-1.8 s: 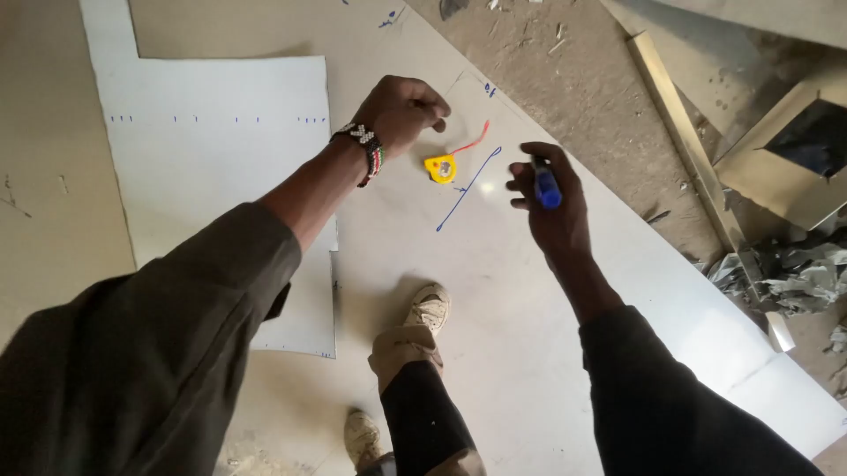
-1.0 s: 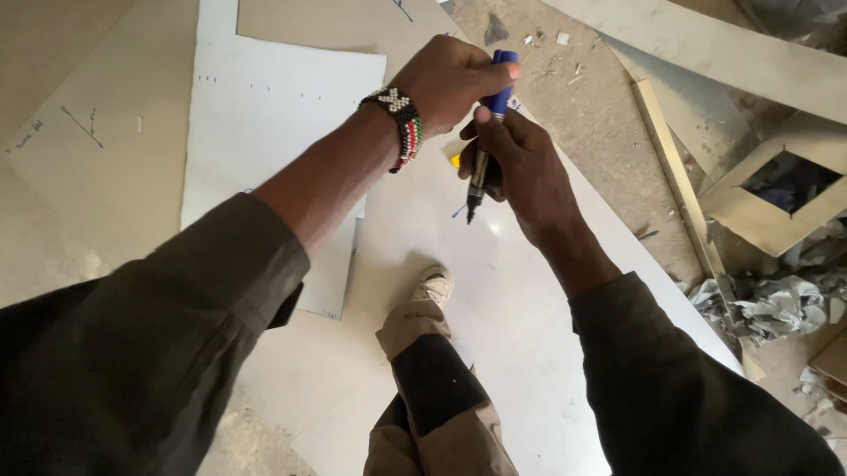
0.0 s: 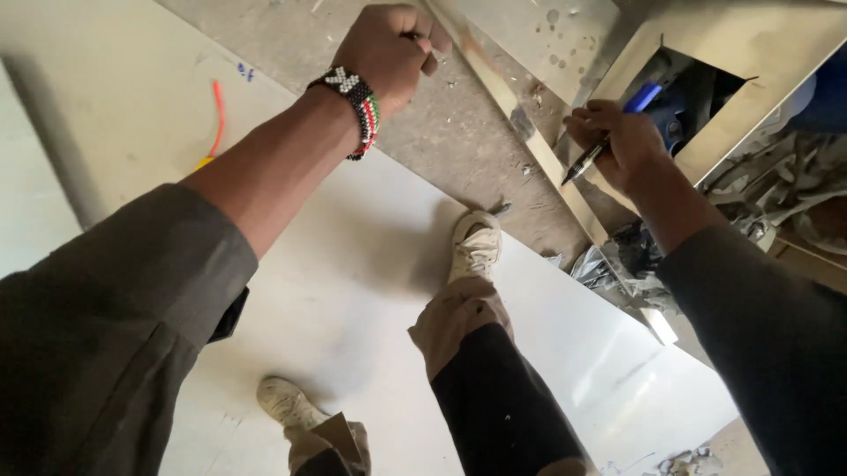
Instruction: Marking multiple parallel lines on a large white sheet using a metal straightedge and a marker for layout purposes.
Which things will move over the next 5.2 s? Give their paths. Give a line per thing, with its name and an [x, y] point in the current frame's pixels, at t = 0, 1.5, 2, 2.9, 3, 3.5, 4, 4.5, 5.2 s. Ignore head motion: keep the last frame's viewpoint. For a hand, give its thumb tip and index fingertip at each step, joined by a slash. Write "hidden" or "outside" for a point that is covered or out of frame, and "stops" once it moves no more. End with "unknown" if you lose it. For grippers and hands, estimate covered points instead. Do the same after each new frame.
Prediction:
marker with blue cap: [611, 134] [454, 79] [388, 165] [56, 452] [8, 441] outside outside outside outside
long stained metal straightedge: [543, 29] [346, 56] [229, 211] outside outside outside outside outside outside
left hand: [414, 45]/[445, 59] [350, 133]/[341, 159] [227, 314]/[238, 298] outside outside outside outside [5, 381]/outside [18, 293]/outside
right hand: [584, 116]/[580, 108] [424, 66]/[427, 73] [332, 169]/[360, 162] [13, 455]/[38, 440] outside outside outside outside outside

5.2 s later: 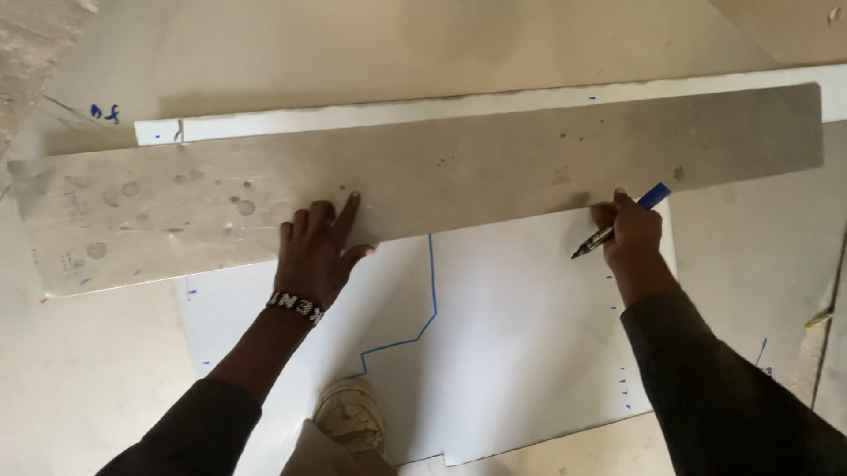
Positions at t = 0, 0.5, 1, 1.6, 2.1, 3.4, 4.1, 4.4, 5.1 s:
marker with blue cap: [621, 221] [615, 218] [595, 171] [593, 174] [598, 173] [597, 174] [201, 75] [174, 83] [170, 95]
long stained metal straightedge: [443, 175] [445, 161] [437, 167] [410, 175] [408, 171] [436, 170] [418, 158] [402, 149] [414, 146]
left hand: [370, 250]/[354, 197] [363, 239]/[353, 192] [358, 241]/[348, 200] [127, 275]/[109, 317] [137, 262]/[117, 310] [165, 303]/[128, 283] [306, 248]/[242, 200] [274, 239]/[242, 220] [161, 255]/[150, 292]
right hand: [619, 193]/[618, 205] [616, 189]/[616, 194] [590, 176]/[600, 151] [586, 187]/[598, 159] [595, 186]/[594, 187] [590, 181]/[593, 172] [175, 72]/[185, 72] [143, 68]/[163, 82] [141, 88]/[157, 91]

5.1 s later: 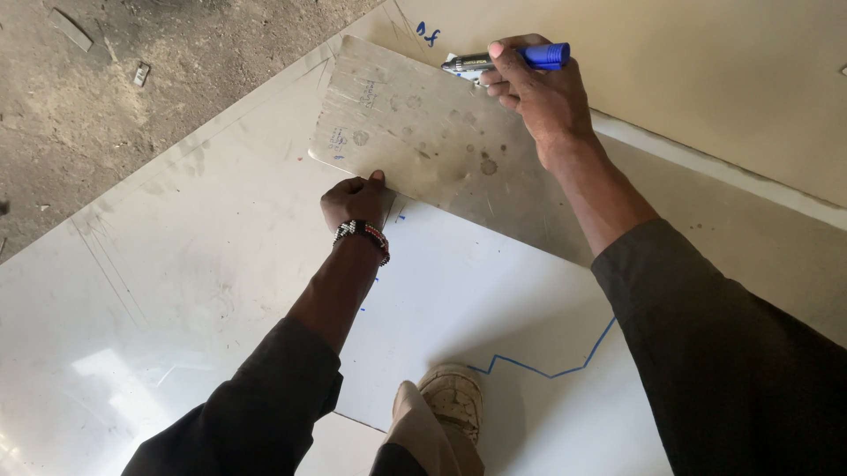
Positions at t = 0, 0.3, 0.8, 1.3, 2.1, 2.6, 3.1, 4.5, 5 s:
marker with blue cap: [506, 59] [501, 64] [505, 68] [650, 110] outside outside outside hidden outside
long stained metal straightedge: [668, 209] [670, 213] [673, 215] [648, 227] [669, 242] [663, 244] [662, 246] [634, 225] [641, 260]
left hand: [380, 176]/[362, 203] [378, 176]/[361, 204] [375, 180]/[365, 201] [373, 178]/[357, 207] [590, 282]/[626, 246] [582, 281]/[618, 244] [583, 282]/[614, 243] [327, 160]/[325, 166] [341, 186]/[315, 216]
right hand: [494, 44]/[493, 50] [485, 56]/[484, 56] [490, 61]/[487, 66] [634, 102]/[625, 113] [834, 196]/[830, 206] outside outside unknown

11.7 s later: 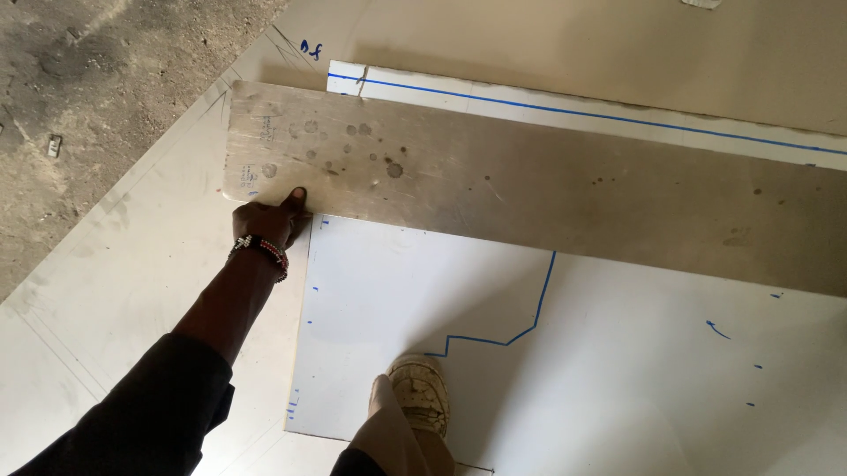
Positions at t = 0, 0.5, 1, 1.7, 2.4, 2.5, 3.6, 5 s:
marker with blue cap: hidden hidden [738, 149] [383, 73] [430, 73] [492, 69] outside [596, 74]
long stained metal straightedge: [589, 194] [592, 191] [590, 192] [568, 184] [595, 192] [618, 193] [579, 202] [592, 198]
left hand: [312, 191]/[304, 222] [313, 190]/[306, 218] [312, 189]/[297, 210] [321, 192]/[309, 212] [321, 190]/[298, 220] [321, 190]/[309, 214] [291, 197]/[279, 241] [310, 193]/[297, 211]

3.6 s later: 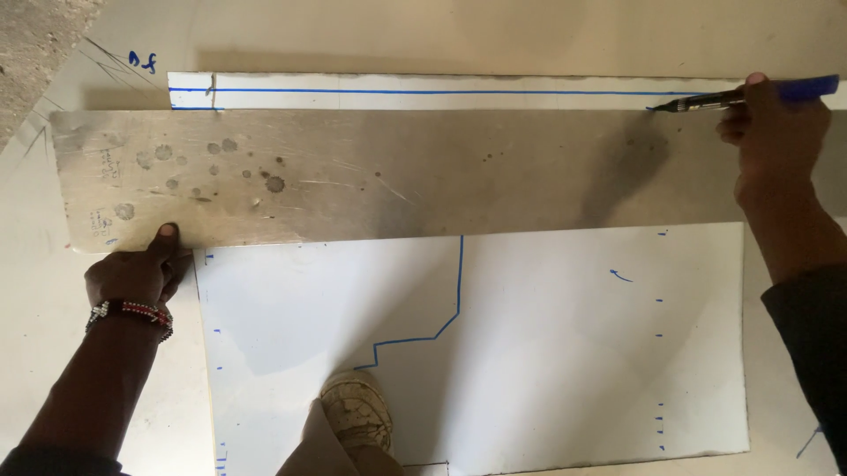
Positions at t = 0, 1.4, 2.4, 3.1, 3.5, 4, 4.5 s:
marker with blue cap: [744, 97] [458, 39] [412, 56] [787, 212] [754, 236] [748, 238] [745, 222]
long stained metal straightedge: [487, 172] [491, 167] [476, 163] [495, 160] [491, 166] [487, 189] [487, 179]
left hand: [173, 225]/[170, 277] [190, 217]/[180, 240] [191, 212]/[186, 239] [160, 208]/[144, 240] [153, 229]/[124, 250] [171, 250]/[150, 296] [189, 254]/[156, 265]
right hand: [749, 80]/[749, 90] [443, 35]/[452, 35] [411, 46]/[408, 42] [803, 264]/[780, 197] [716, 269]/[717, 229] [689, 206]/[731, 226] [685, 195]/[731, 211]

